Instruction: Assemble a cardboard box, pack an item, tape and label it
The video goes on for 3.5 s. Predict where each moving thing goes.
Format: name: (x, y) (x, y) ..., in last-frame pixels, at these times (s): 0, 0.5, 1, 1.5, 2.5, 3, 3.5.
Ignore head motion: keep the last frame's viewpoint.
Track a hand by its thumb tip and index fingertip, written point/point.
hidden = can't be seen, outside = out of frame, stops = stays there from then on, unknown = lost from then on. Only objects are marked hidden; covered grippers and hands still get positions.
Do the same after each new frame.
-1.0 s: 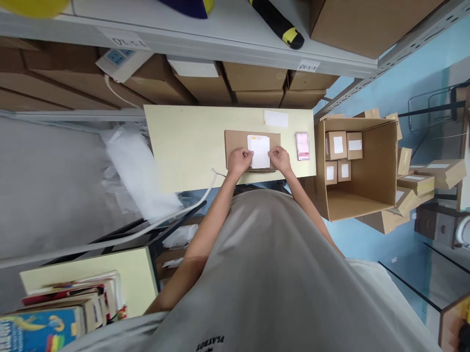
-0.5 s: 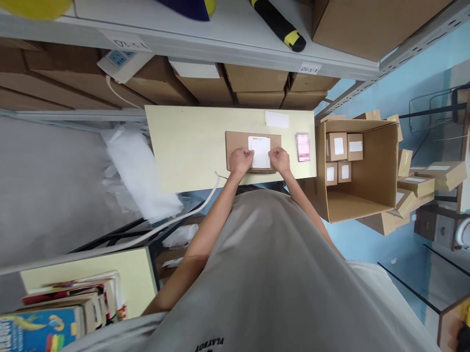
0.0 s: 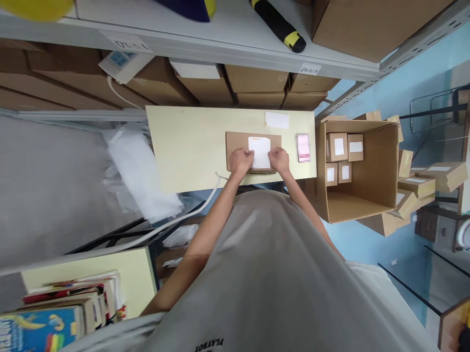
brown cardboard box: (253, 153) (253, 153) (253, 153) (253, 153) (253, 153) (283, 147) (363, 181)
white shipping label: (259, 153) (259, 153) (260, 152) (259, 153) (266, 160) (284, 148) (353, 185)
left hand: (251, 152)/(252, 155) (251, 151)/(253, 155) (252, 152)/(253, 155) (252, 157)/(250, 153) (241, 160)/(230, 146) (250, 145)/(238, 141) (343, 175)/(335, 168)
right hand: (270, 154)/(269, 156) (270, 154)/(269, 157) (269, 153)/(269, 156) (257, 156)/(255, 143) (267, 185)/(286, 177) (297, 193)/(292, 169) (355, 204)/(347, 204)

